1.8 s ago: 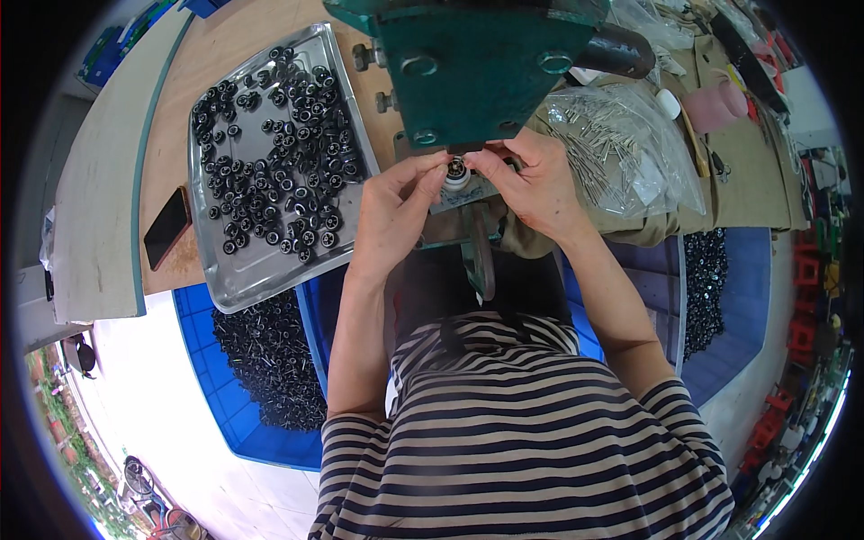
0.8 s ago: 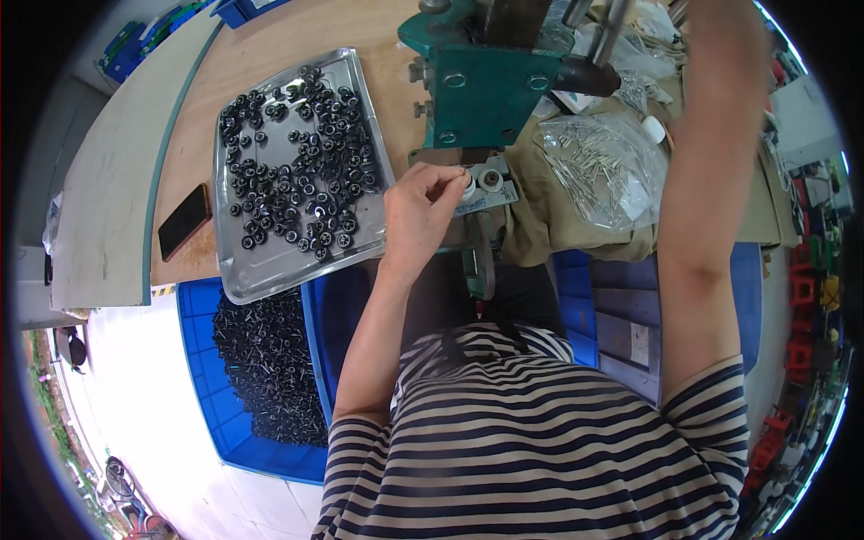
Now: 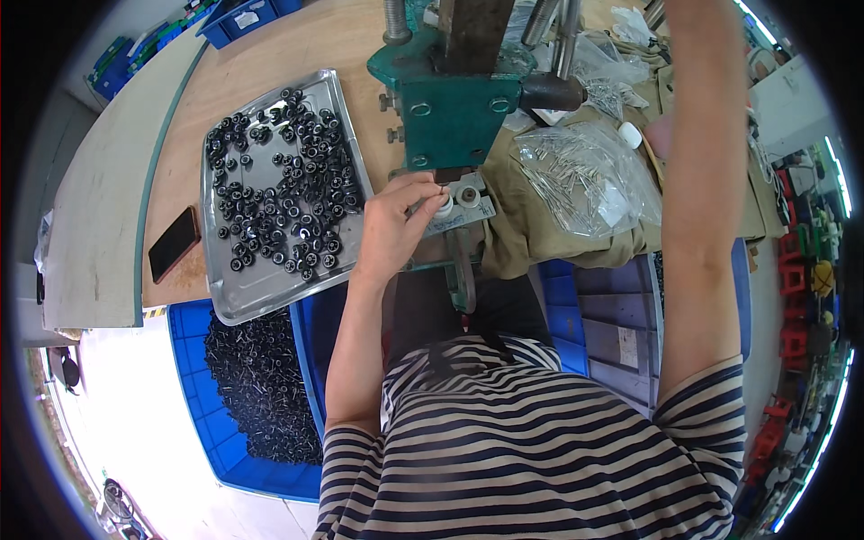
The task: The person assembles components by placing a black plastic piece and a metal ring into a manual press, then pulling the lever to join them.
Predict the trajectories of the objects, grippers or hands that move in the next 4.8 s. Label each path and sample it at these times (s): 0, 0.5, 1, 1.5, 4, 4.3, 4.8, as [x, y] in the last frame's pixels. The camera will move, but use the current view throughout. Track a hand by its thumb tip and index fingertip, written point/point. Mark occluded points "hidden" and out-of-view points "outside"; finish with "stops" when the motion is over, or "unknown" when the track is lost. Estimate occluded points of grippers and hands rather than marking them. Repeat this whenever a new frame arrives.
metal press lever with red knob: [568, 30] [562, 90] [562, 90] [562, 90] [658, 180] [561, 24] [559, 91]
small black plastic wheel: [441, 197] [411, 211] hidden hidden hidden hidden hidden
small black plastic wheel: hidden hidden [309, 273] [375, 227] [439, 197] [441, 196] [385, 220]
thin metal pin: hidden hidden hidden [540, 170] [440, 188] [441, 188] hidden
left hand: [441, 202]/[440, 192] [405, 227]/[401, 202] [290, 291]/[286, 284] [371, 223]/[368, 219] [439, 200]/[434, 192] [436, 202]/[438, 185] [382, 238]/[363, 211]

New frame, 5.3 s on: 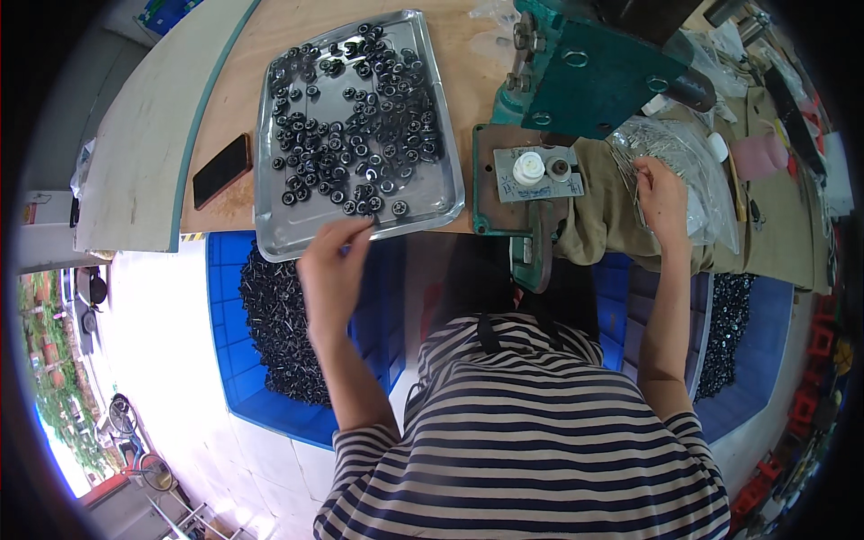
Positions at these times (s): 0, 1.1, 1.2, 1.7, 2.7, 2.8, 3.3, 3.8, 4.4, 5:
metal press lever with red knob: [691, 89] [691, 89] [691, 89] [691, 89] [792, 164] [804, 177] [780, 218] [705, 6] stops
small black plastic wheel: hidden [526, 163] [526, 165] [529, 168] [530, 163] [531, 163] [529, 164] [501, 161] hidden hidden
thin metal pin: [635, 167] [583, 155] [562, 153] [532, 156] [532, 155] [533, 154] [528, 155] [496, 144] hidden hidden
left hand: [359, 236]/[357, 226] [523, 171]/[520, 158] [520, 172]/[521, 156] [519, 173]/[526, 155] [529, 164]/[525, 155] [529, 163]/[525, 155] [528, 166]/[524, 154] [505, 181]/[502, 147] [287, 279]/[283, 270] [414, 177]/[411, 165]
right hand: [646, 174]/[642, 166] [588, 165]/[588, 155] [571, 159]/[569, 146] [541, 165]/[548, 138] unknown

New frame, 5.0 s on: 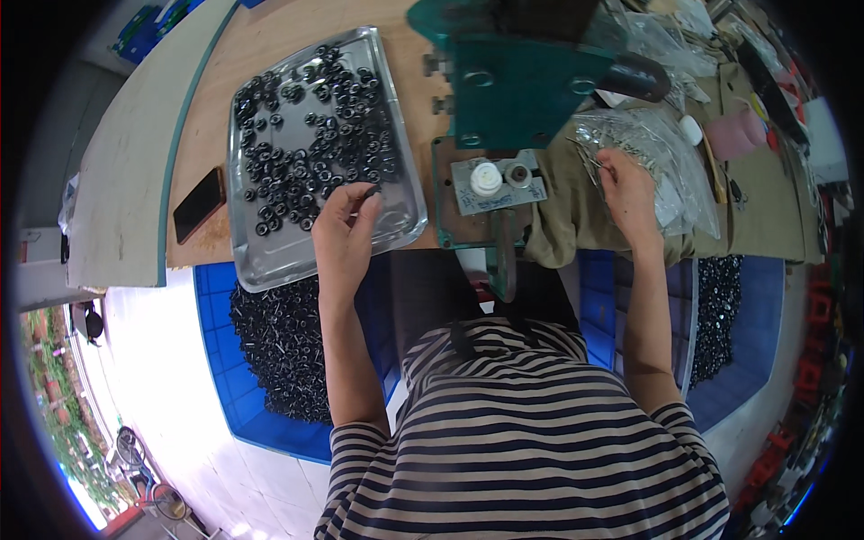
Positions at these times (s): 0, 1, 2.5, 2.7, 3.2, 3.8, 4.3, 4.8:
metal press lever with red knob: [637, 77] [637, 77] [723, 25] [775, 168] [698, 231] outside [635, 78] [635, 78]
small black plastic wheel: [371, 193] [488, 176] [489, 171] [490, 172] [490, 173] [477, 168] [305, 264] hidden
thin metal pin: [593, 161] [494, 167] [491, 162] [491, 163] [491, 164] hidden hidden hidden
left hand: [377, 197]/[374, 186] [477, 181]/[483, 167] [488, 173]/[483, 165] [489, 173]/[485, 164] [488, 175]/[483, 163] [480, 174]/[482, 159] [316, 270]/[296, 253] [337, 238]/[334, 232]
right hand: [609, 168]/[605, 155] [504, 163]/[501, 153] unknown

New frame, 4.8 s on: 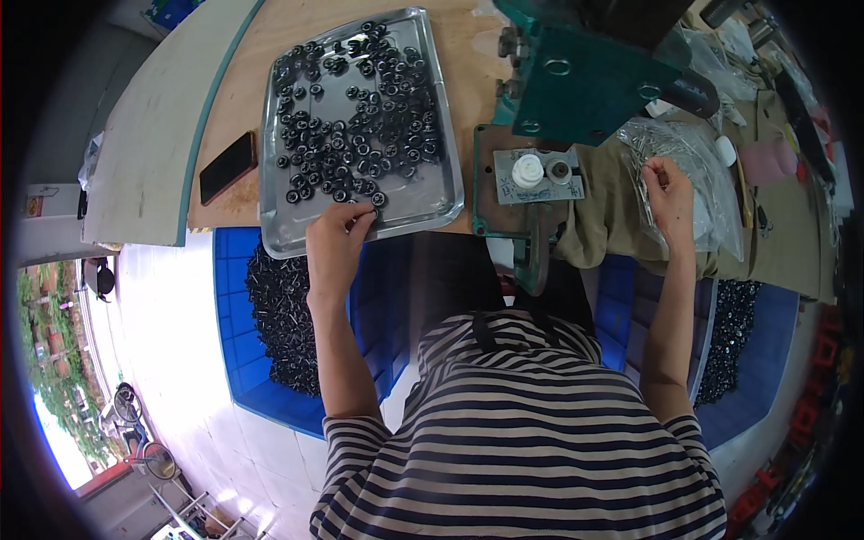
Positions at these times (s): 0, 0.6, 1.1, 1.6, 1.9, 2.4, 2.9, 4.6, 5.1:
metal press lever with red knob: [715, 12] [715, 12] [715, 12] [715, 12] [715, 12] [715, 12] [715, 12] [732, 30] [706, 11]
small black plastic wheel: [374, 215] [514, 167] [521, 168] [525, 169] [524, 169] [527, 171] [528, 170] [531, 162] [486, 174]
thin metal pin: hidden [637, 171] [603, 155] [586, 158] [541, 159] [534, 159] [534, 158] [535, 155] [484, 161]
left hand: [369, 214]/[365, 207] [506, 170]/[502, 163] [522, 164]/[512, 157] [524, 170]/[520, 162] [522, 185]/[520, 161] [527, 176]/[525, 156] [522, 171]/[525, 157] [525, 167]/[528, 155] [486, 196]/[477, 156]
right hand: [644, 170]/[645, 169] [642, 177]/[644, 173] [610, 171]/[601, 142] [590, 171]/[583, 144] [553, 158]/[553, 139] [543, 162]/[549, 152] [543, 167]/[550, 150] unknown

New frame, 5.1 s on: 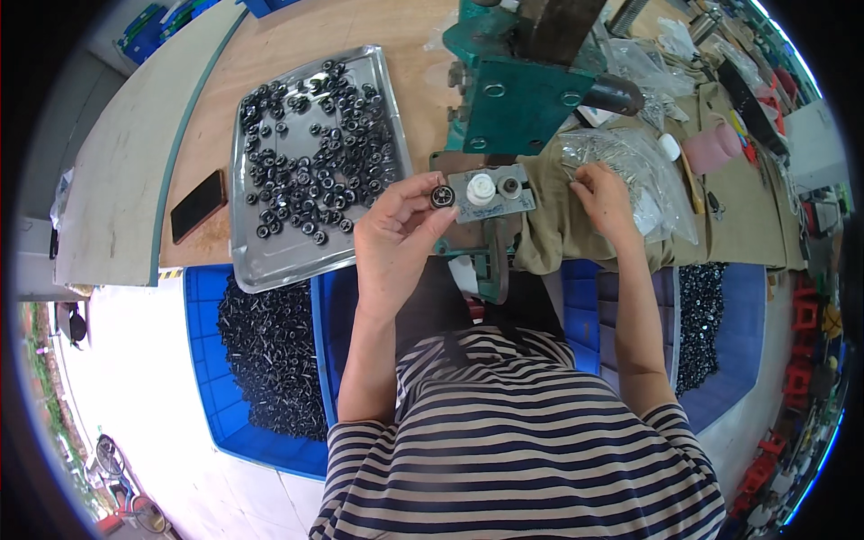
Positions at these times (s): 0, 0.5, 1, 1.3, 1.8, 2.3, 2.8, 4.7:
small black plastic wheel: hidden hidden hidden hidden hidden [388, 174] [414, 180] [480, 186]
thin metal pin: hidden hidden hidden [599, 182] [591, 178] [577, 178] [570, 174] [509, 172]
left hand: [445, 215]/[434, 179] [286, 283]/[282, 273] [378, 199]/[374, 191] [380, 196]/[374, 192] [381, 181]/[378, 167] [388, 176]/[385, 173] [411, 183]/[410, 176] [462, 183]/[467, 174]
right hand: [578, 182]/[581, 180] [587, 182]/[590, 178] [595, 190]/[596, 187] [603, 186]/[605, 183] [595, 185]/[592, 176] [586, 188]/[582, 179] [576, 189]/[574, 179] [520, 172]/[515, 163]

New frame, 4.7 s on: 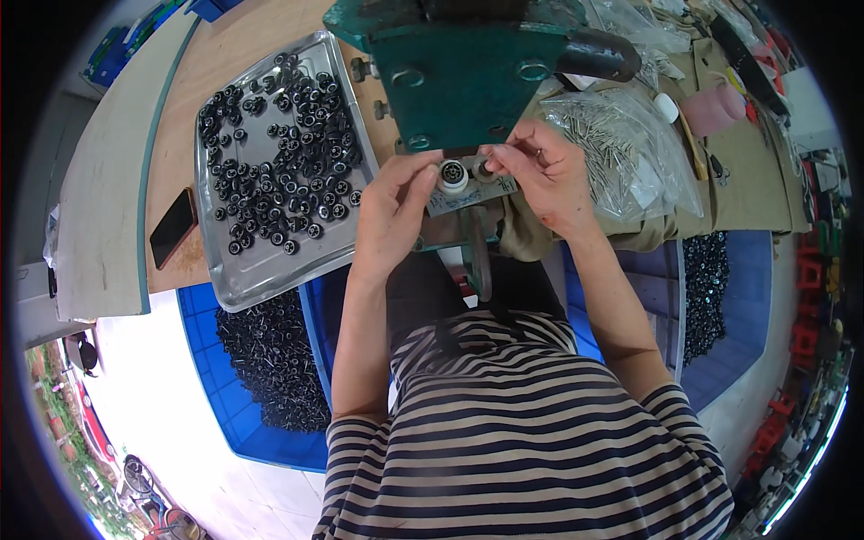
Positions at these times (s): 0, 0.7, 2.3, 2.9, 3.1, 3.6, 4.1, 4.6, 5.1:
metal press lever with red knob: [601, 54] [601, 54] [769, 198] outside stops
small black plastic wheel: [452, 171] [455, 172] [456, 170] [412, 188] [328, 235] hidden hidden hidden hidden
small black plastic wheel: hidden hidden hidden hidden hidden [344, 188] [417, 178] [449, 171] [453, 172]
thin metal pin: [482, 154] [459, 162] [456, 158] [409, 176] hidden hidden hidden hidden hidden
thin metal pin: hidden hidden hidden hidden hidden [585, 141] [553, 133] [509, 149] [460, 161]
left hand: [431, 170]/[437, 158] [444, 166]/[446, 161] [453, 168]/[450, 160] [422, 208]/[405, 166] [336, 254]/[308, 226] [338, 212]/[336, 201] [404, 186]/[404, 175] [446, 179]/[441, 163] [450, 194]/[444, 163]
right hand: [495, 153]/[489, 143] [466, 161]/[473, 151] [739, 500]/[770, 452] [597, 146]/[600, 143] [583, 150]/[587, 145] [591, 149]/[589, 142] [562, 154]/[556, 131] [514, 163]/[505, 141] [466, 158]/[471, 149]

